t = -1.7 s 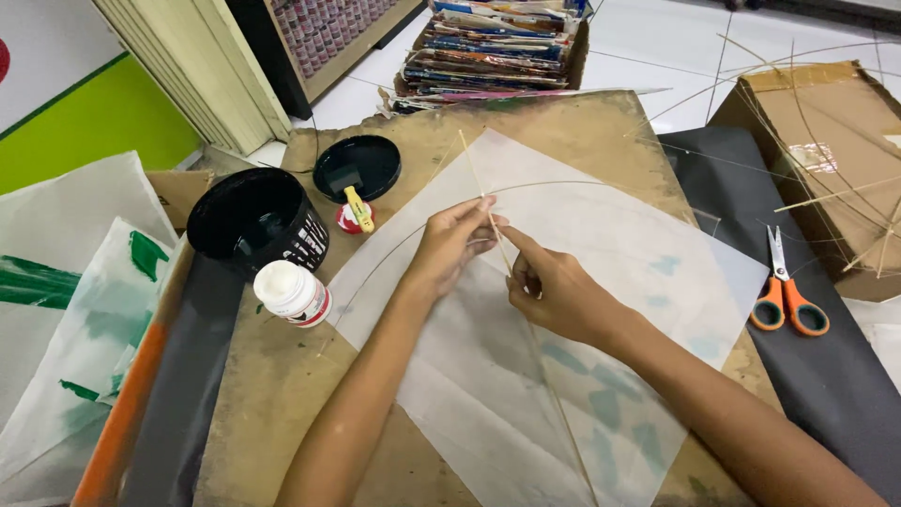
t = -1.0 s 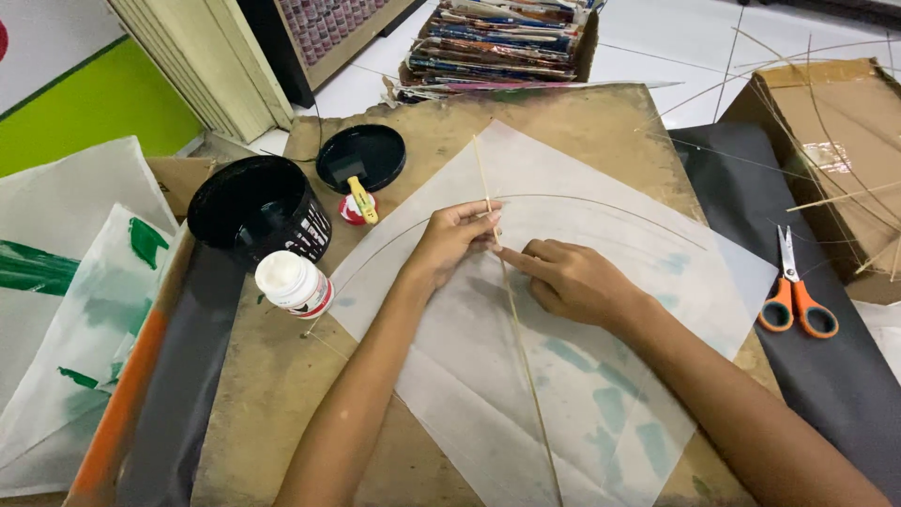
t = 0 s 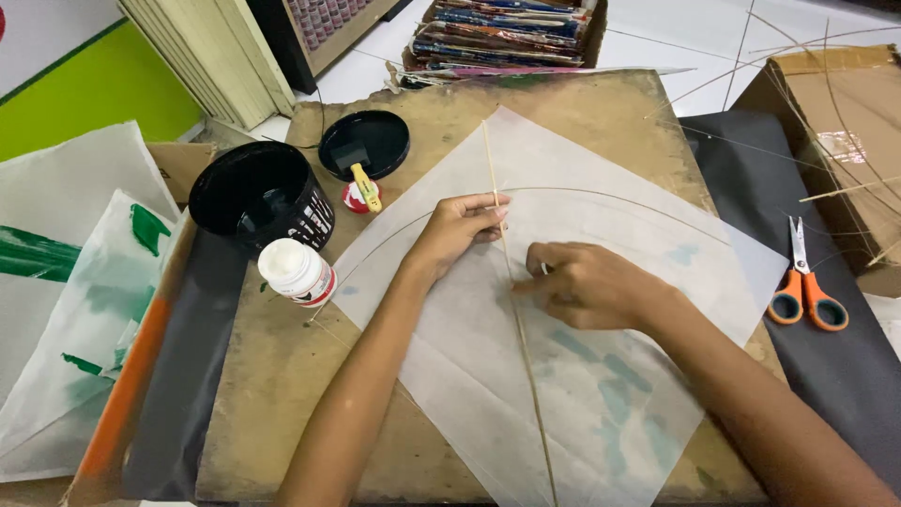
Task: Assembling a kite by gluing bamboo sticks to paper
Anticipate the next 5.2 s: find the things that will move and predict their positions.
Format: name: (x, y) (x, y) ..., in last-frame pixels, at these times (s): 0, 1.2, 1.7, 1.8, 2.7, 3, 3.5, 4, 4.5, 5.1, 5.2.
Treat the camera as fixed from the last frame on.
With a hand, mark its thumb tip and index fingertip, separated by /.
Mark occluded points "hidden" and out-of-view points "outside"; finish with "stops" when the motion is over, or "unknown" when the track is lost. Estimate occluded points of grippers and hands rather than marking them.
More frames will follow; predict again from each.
bamboo kite frame: (510, 275) (504, 275) (506, 275) (505, 274) (519, 258) (517, 257) (498, 269) (492, 296) stops
small white glue jar with red label: (297, 273) (297, 273) (297, 273) (297, 273) (297, 273) (297, 273) (297, 273) (297, 273) (298, 263) (327, 263) (333, 264)
left hand: (505, 209)/(505, 197) (504, 205)/(505, 198) (504, 207)/(505, 199) (503, 206)/(505, 199) (492, 187)/(518, 206) (493, 190)/(517, 204) (482, 229)/(480, 246) (380, 235)/(384, 237) (243, 256)/(239, 252) (266, 259)/(298, 239) (275, 259)/(309, 244)
right hand: (550, 300)/(515, 297) (548, 270)/(506, 258) (543, 331)/(523, 326) (538, 325)/(518, 323) (552, 239)/(511, 214) (539, 240)/(513, 193) (553, 226)/(533, 173) (474, 230)/(452, 182) (320, 272)/(293, 240) (346, 297)/(320, 282) (349, 307)/(325, 290)

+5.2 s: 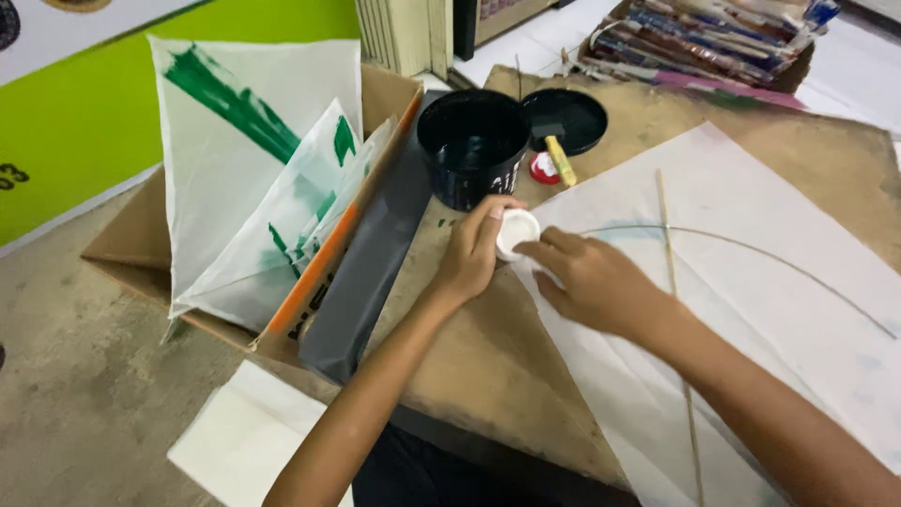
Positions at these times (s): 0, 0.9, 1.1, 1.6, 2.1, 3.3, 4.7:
small white glue jar with red label: (515, 234) (535, 262) (536, 264) (536, 266) (531, 249) (536, 244) (542, 258)
left hand: (494, 213)/(522, 209) (560, 216)/(547, 245) (560, 224)/(551, 248) (555, 224)/(557, 246) (529, 210)/(551, 221) (545, 247)/(546, 219) (543, 238)/(556, 234)
right hand: (540, 279)/(522, 255) (575, 298)/(554, 266) (570, 310)/(549, 277) (564, 324)/(543, 279) (552, 298)/(533, 260) (558, 293)/(536, 264) (576, 309)/(553, 284)

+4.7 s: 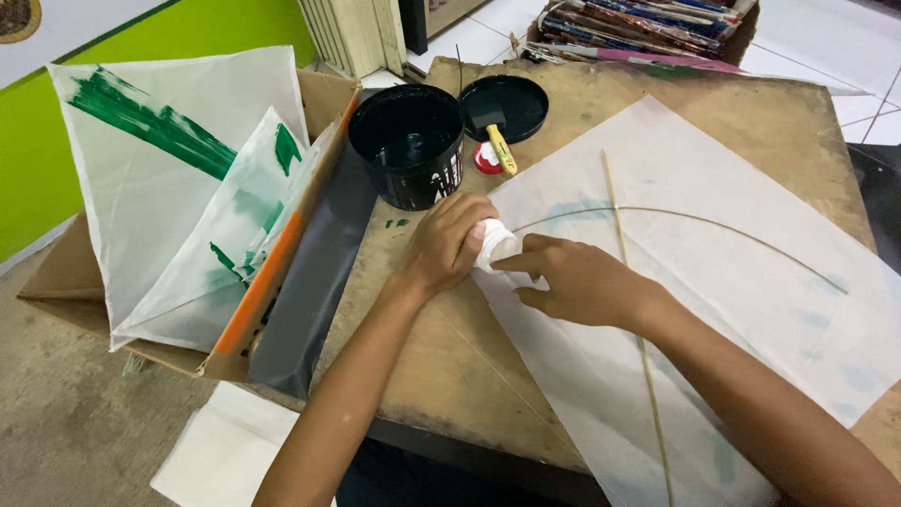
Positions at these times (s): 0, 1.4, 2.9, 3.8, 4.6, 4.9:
small white glue jar with red label: (493, 245) (494, 247) (482, 246) (483, 256) (483, 257) (476, 234)
left hand: (482, 225)/(498, 219) (484, 225)/(500, 220) (467, 211)/(496, 220) (480, 223)/(502, 234) (480, 223)/(502, 236) (458, 203)/(487, 207)
right hand: (522, 294)/(499, 271) (516, 288)/(509, 263) (503, 298)/(497, 261) (508, 305)/(506, 272) (514, 317)/(501, 282) (532, 296)/(503, 263)

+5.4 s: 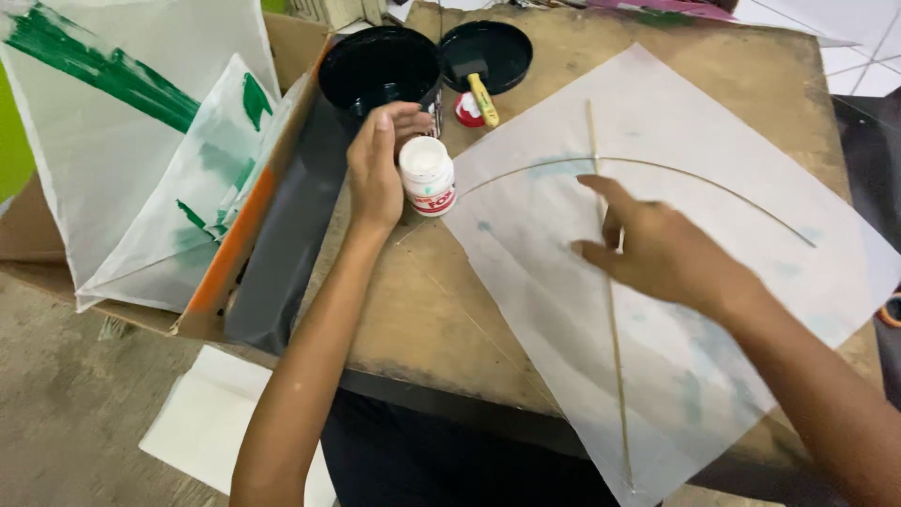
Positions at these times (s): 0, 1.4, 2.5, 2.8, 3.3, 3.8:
bamboo kite frame: (605, 246) (620, 260) (604, 278) (608, 280) (610, 279) (618, 280)
left hand: (380, 115)/(418, 110) (594, 183)/(595, 162) (623, 209)/(616, 199) (624, 217)/(622, 208) (631, 216)/(622, 212) (639, 214)/(636, 204)
right hand: (584, 256)/(579, 183) (670, 204)/(665, 150) (677, 204)/(663, 143) (684, 185)/(651, 145) (680, 197)/(640, 153) (689, 177)/(656, 137)

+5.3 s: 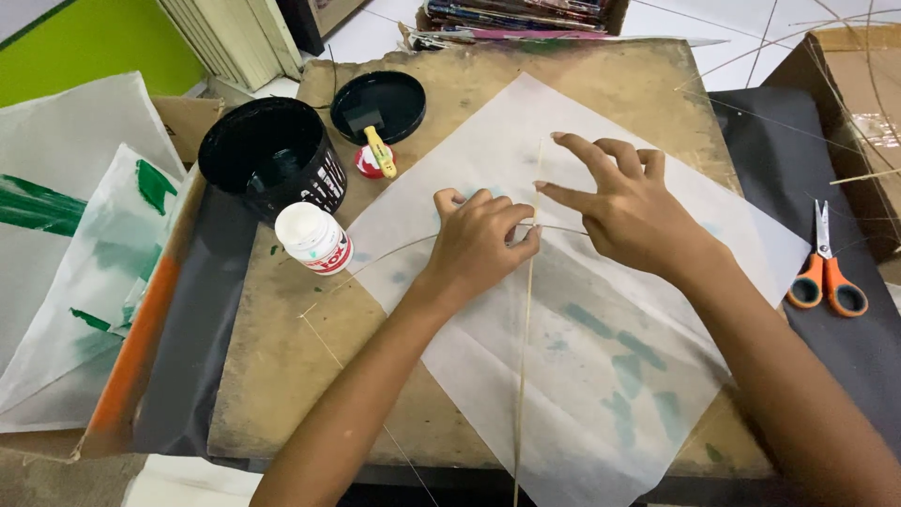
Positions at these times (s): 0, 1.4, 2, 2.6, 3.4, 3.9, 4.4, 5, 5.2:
bamboo kite frame: (528, 303) (531, 288) (527, 282) (535, 283) (531, 282) (532, 288) (532, 286) (528, 324) (528, 324)
left hand: (535, 229)/(533, 221) (515, 210)/(518, 208) (500, 198)/(503, 201) (505, 198)/(509, 201) (501, 197)/(505, 201) (506, 202)/(508, 207) (506, 202)/(511, 186) (469, 192)/(480, 178) (408, 203)/(417, 191)
right hand: (593, 213)/(553, 193) (574, 212)/(554, 181) (564, 232)/(537, 198) (566, 221)/(536, 180) (576, 246)/(540, 231) (590, 221)/(539, 186) (588, 210)/(548, 183) (538, 208)/(512, 181) (472, 225)/(442, 197)

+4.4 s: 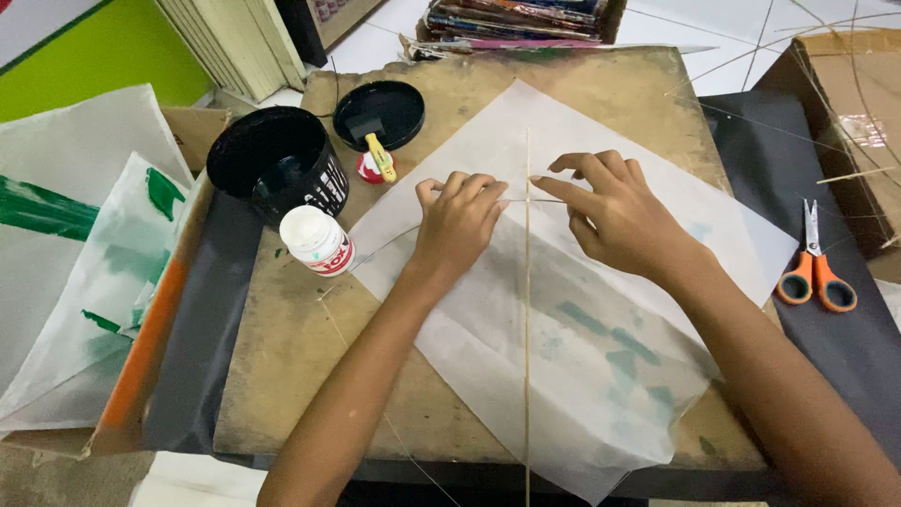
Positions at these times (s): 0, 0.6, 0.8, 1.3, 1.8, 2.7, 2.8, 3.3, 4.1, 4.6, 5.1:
bamboo kite frame: (527, 284) (523, 321) stops
small white glue jar with red label: (317, 241) (317, 241) (317, 241) (329, 238) (327, 242) (370, 261) (370, 264) (353, 265) (370, 269) (376, 271) (366, 271)
left hand: (501, 204)/(506, 189) (464, 194)/(474, 181) (405, 205)/(413, 193) (290, 236)/(293, 222) (257, 224)/(275, 206) (323, 244)/(356, 249) (323, 244)/(358, 248) (300, 240)/(346, 242) (331, 255)/(356, 256) (352, 260)/(367, 253) (321, 264)/(354, 255)
right hand: (579, 211)/(540, 185) (530, 208)/(504, 183) (466, 224)/(436, 198) (344, 256)/(322, 227) (335, 255)/(336, 245) (392, 305)/(366, 259) (390, 304)/(369, 262) (377, 305)/(356, 272) (385, 316)/(372, 289) (410, 308)/(390, 275) (392, 328)/(364, 283)

